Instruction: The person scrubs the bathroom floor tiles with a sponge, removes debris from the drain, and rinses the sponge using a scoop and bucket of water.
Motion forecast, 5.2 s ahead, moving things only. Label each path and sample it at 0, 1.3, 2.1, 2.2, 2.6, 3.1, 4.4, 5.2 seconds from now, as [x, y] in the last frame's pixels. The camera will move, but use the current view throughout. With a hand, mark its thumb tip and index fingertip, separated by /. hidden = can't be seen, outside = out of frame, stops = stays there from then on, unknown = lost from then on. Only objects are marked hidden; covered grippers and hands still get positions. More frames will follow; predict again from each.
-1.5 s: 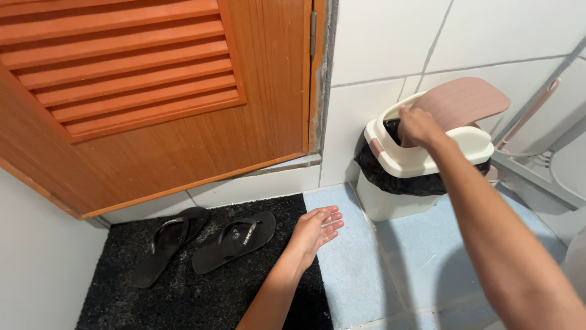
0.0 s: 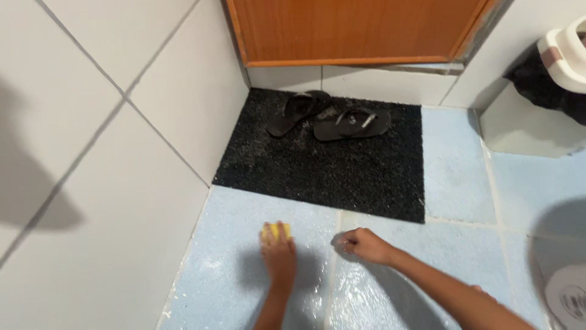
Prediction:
yellow sponge: [277, 232] [262, 199] [221, 188] [223, 198] [263, 270] [296, 304] [277, 299] [225, 213]
left hand: [292, 239]/[284, 223] [259, 206]/[260, 197] [227, 199]/[224, 186] [230, 211]/[225, 195] [267, 287]/[264, 268] [300, 329]/[298, 302] [226, 302]/[225, 278] outside/[207, 313]
right hand: [345, 246]/[340, 243] [331, 260]/[339, 247] [322, 254]/[336, 223] [322, 257]/[333, 225] [334, 272]/[331, 246] [346, 282]/[341, 271] [276, 319]/[277, 302] [221, 228]/[217, 213]

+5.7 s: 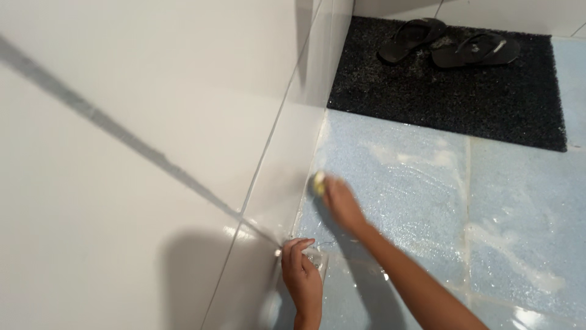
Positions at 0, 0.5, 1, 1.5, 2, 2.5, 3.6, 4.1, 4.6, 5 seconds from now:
yellow sponge: [320, 183] [365, 208] [347, 235] [310, 207] [310, 198] [330, 230] [377, 235] [381, 261] [403, 281] [421, 240]
left hand: [302, 256]/[311, 244] [303, 257]/[311, 248] [304, 259]/[315, 249] [314, 258]/[311, 239] [312, 249]/[310, 232] [308, 246]/[312, 231] [312, 264]/[311, 234] [331, 251]/[312, 229] [352, 255]/[325, 241] [354, 255]/[326, 247]
right hand: [319, 200]/[317, 194] [362, 220]/[362, 219] [348, 247]/[345, 243] [321, 211]/[317, 209] [317, 210]/[317, 205] [342, 235]/[337, 233] [387, 244]/[384, 239] [390, 266]/[385, 259] [409, 289]/[403, 280] [425, 256]/[421, 242]

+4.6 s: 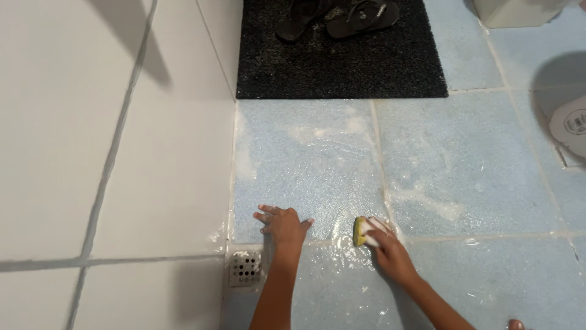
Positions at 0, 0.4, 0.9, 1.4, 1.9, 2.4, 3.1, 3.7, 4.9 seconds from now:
yellow sponge: [363, 231] [371, 190] [369, 169] [325, 160] [310, 205] [262, 127] [257, 143] [297, 97] [332, 138]
left hand: [312, 221]/[284, 215] [313, 221]/[286, 221] [302, 215]/[267, 200] [292, 221]/[265, 207] [294, 219]/[259, 193] [293, 220]/[265, 195] [290, 217]/[268, 200] [269, 207]/[263, 205] [275, 205]/[265, 189]
right hand: [368, 237]/[363, 230] [378, 203]/[372, 191] [377, 185]/[371, 173] [331, 172]/[326, 160] [322, 210]/[309, 204] [274, 136]/[259, 128] [273, 148]/[260, 149] [306, 109]/[302, 96] [338, 147]/[334, 147]

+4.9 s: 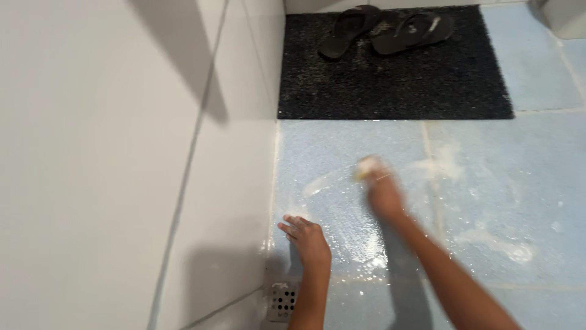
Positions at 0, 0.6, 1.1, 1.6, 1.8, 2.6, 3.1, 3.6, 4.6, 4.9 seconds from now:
yellow sponge: [366, 169] [409, 221] [462, 246] [461, 319] outside outside [440, 324] outside outside outside
left hand: [304, 235]/[294, 217] [301, 237]/[289, 214] [377, 267]/[378, 260] [420, 312]/[426, 308] [412, 320]/[421, 320] outside/[415, 316] outside/[439, 315] outside outside outside
right hand: [372, 178]/[368, 178] [415, 235]/[407, 226] [464, 262]/[455, 261] outside/[454, 323] outside/[439, 329] outside outside/[439, 329] outside outside outside

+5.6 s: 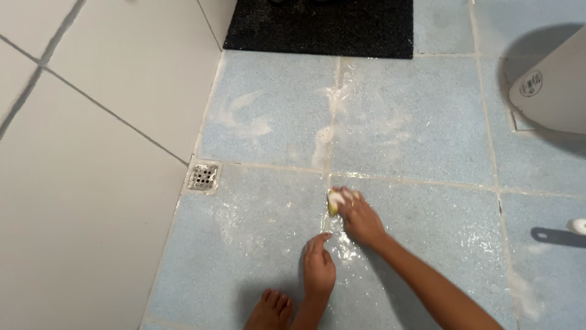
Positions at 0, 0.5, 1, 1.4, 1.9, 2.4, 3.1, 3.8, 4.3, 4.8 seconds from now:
yellow sponge: [335, 202] [401, 198] [390, 218] [406, 236] [467, 248] [476, 252] [473, 237] [513, 307] [488, 304] outside
left hand: [321, 252]/[327, 236] [344, 246]/[350, 229] [353, 248]/[353, 227] [347, 256]/[350, 230] [343, 256]/[344, 231] [344, 255]/[346, 229] [348, 252]/[346, 229] [339, 249]/[336, 224] [348, 254]/[342, 226] [458, 324]/[473, 303]
right hand: [348, 204]/[337, 204] [410, 208]/[398, 210] [413, 214]/[401, 209] [411, 245]/[405, 243] [464, 256]/[452, 247] [478, 252]/[457, 252] [479, 242]/[478, 232] [533, 323]/[512, 311] [499, 321]/[492, 304] outside

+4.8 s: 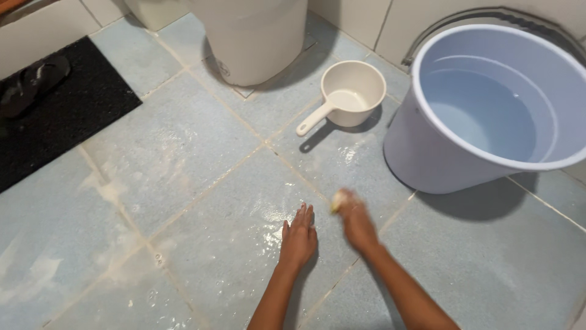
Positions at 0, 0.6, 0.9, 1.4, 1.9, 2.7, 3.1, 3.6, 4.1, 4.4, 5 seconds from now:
yellow sponge: [340, 202] [348, 234] [415, 244] [418, 226] [422, 219] [426, 232] [451, 238] [459, 251] [434, 267] [463, 216] [417, 234]
left hand: [311, 228]/[308, 207] [334, 237]/[338, 219] [337, 244]/[343, 226] [353, 249]/[363, 232] [355, 253]/[365, 237] [377, 256]/[388, 242] [387, 259]/[400, 246] [381, 258]/[392, 245] [394, 262]/[407, 252] [387, 260]/[399, 246] [389, 250]/[404, 240]
right hand: [341, 212]/[337, 205] [353, 242]/[350, 233] [417, 245]/[407, 240] [418, 233]/[410, 228] [418, 225]/[410, 221] [430, 244]/[429, 235] [448, 240]/[451, 239] [462, 246]/[452, 247] [439, 271]/[436, 260] [455, 225]/[464, 220] [425, 244]/[424, 233]

